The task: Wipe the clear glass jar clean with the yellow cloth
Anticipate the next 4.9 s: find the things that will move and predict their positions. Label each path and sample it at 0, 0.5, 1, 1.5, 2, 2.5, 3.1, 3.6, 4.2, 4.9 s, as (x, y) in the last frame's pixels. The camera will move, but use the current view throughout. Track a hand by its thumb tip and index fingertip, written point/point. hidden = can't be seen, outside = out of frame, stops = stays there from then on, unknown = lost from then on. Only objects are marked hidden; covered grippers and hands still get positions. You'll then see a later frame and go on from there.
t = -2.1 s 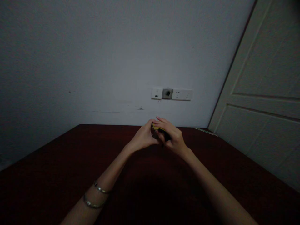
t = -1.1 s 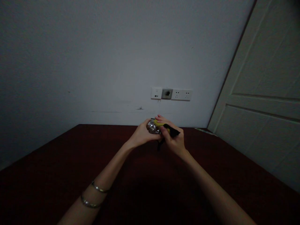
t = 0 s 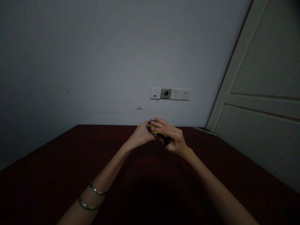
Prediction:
yellow cloth with black trim: (162, 136) (163, 134) (171, 133) (169, 139) (173, 149) (175, 150) (178, 142) (166, 125) (163, 128) (163, 126)
left hand: (160, 137)/(159, 126) (160, 136)/(158, 125) (164, 140)/(160, 128) (162, 135)/(160, 128) (161, 142)/(160, 124) (161, 148)/(160, 125) (159, 141)/(154, 120) (161, 141)/(157, 119) (159, 141)/(154, 118) (160, 142)/(158, 123)
right hand: (157, 137)/(151, 130) (158, 135)/(152, 130) (171, 119)/(169, 115) (158, 146)/(157, 118) (157, 144)/(155, 122) (156, 140)/(153, 130) (170, 132)/(171, 123) (165, 128)/(161, 119) (163, 131)/(157, 122) (164, 129)/(157, 120)

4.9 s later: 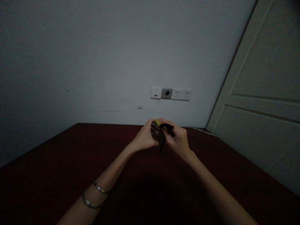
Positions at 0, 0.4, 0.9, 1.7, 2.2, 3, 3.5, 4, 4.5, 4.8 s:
clear glass jar: (157, 131) (158, 132) (157, 128) (152, 127) (154, 127) (155, 125) (157, 128) (152, 125) stops
yellow cloth with black trim: (164, 128) (167, 127) (170, 125) (164, 128) (167, 126) (169, 126) (170, 124) (164, 129) (164, 127) (164, 126)
left hand: (160, 143)/(159, 124) (162, 144)/(159, 125) (165, 142)/(160, 124) (161, 138)/(159, 127) (164, 135)/(159, 127) (164, 134)/(156, 119) (163, 143)/(156, 115) (161, 138)/(157, 122) (162, 138)/(158, 122) (162, 135)/(157, 124)
right hand: (165, 130)/(158, 122) (166, 128)/(160, 122) (169, 126)/(165, 120) (162, 139)/(152, 131) (167, 129)/(162, 123) (167, 128)/(162, 120) (168, 125)/(165, 118) (165, 132)/(158, 124) (163, 135)/(156, 126) (164, 134)/(155, 125)

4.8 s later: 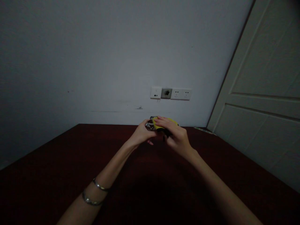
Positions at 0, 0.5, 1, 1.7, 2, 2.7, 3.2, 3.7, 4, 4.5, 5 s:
clear glass jar: (151, 124) (152, 122) (158, 125) (159, 126) (156, 126) (157, 129) (154, 126) (154, 126) (157, 127) (157, 128) (155, 129)
yellow cloth with black trim: (163, 124) (165, 125) (170, 127) (170, 128) (168, 127) (167, 124) (163, 129) (166, 127) (167, 130) (163, 135) (164, 127)
left hand: (162, 133)/(156, 122) (161, 129)/(157, 123) (163, 130)/(161, 129) (163, 144)/(153, 113) (162, 143)/(158, 119) (163, 143)/(158, 119) (159, 138)/(155, 118) (162, 137)/(154, 119) (165, 138)/(161, 124) (163, 131)/(161, 126) (157, 125)/(161, 129)
right hand: (163, 132)/(154, 123) (165, 129)/(161, 121) (163, 128)/(163, 114) (160, 130)/(165, 113) (158, 130)/(162, 113) (166, 127)/(162, 113) (163, 134)/(157, 121) (163, 126)/(159, 117) (168, 118)/(162, 116) (167, 121)/(162, 123) (163, 130)/(162, 118)

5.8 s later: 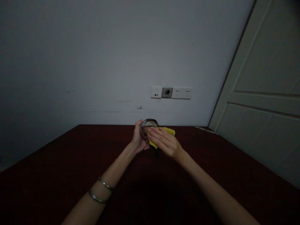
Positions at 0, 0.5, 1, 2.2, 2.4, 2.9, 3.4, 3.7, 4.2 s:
clear glass jar: (149, 129) (153, 136) (154, 137) (146, 129) (147, 129) (150, 131) (153, 134) (156, 135) (156, 136)
yellow cloth with black trim: (160, 136) (168, 129) (161, 131) (158, 132) (157, 133) (173, 127) (171, 125) (161, 126) (160, 125)
left hand: (142, 120)/(155, 131) (148, 123)/(161, 141) (148, 124)/(160, 136) (140, 123)/(152, 128) (138, 123)/(150, 125) (142, 122)/(160, 131) (146, 125)/(160, 137) (149, 125)/(161, 140) (149, 125)/(161, 138)
right hand: (157, 143)/(148, 137) (168, 130)/(163, 121) (161, 138)/(152, 129) (156, 140)/(149, 132) (155, 141)/(147, 133) (178, 113)/(174, 117) (170, 120)/(172, 117) (165, 127)/(158, 118) (169, 128)/(159, 119)

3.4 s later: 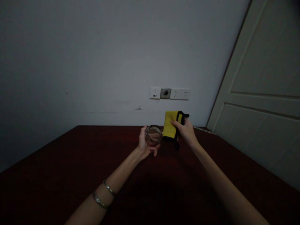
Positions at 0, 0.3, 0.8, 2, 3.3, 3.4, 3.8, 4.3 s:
yellow cloth with black trim: (172, 126) (162, 127) (161, 126) (165, 130) (169, 140) (171, 139) (163, 125) (160, 133)
left hand: (146, 126)/(161, 138) (150, 126)/(162, 141) (149, 126)/(162, 139) (148, 123)/(159, 137) (148, 124)/(159, 137) (147, 124)/(159, 137) (148, 126)/(160, 141) (142, 123)/(155, 136)
right hand: (171, 121)/(173, 117) (166, 128)/(159, 119) (170, 129)/(161, 120) (166, 127)/(162, 127) (175, 150)/(163, 146) (177, 149)/(166, 146) (170, 129)/(161, 119) (163, 131)/(159, 127)

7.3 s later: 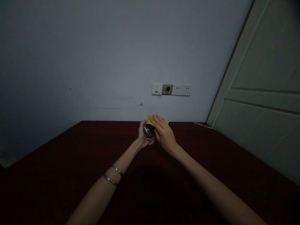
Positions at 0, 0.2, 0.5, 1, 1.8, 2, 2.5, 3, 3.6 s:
yellow cloth with black trim: (155, 122) (152, 130) (156, 127) (155, 130) (156, 128) (157, 124) (157, 127) (159, 130) (167, 138)
right hand: (155, 130)/(147, 121) (152, 136)/(144, 126) (156, 135)/(149, 124) (155, 138)/(147, 128) (157, 135)/(149, 126) (158, 132)/(151, 122) (158, 134)/(150, 126) (163, 137)/(153, 129) (169, 128)/(168, 128)

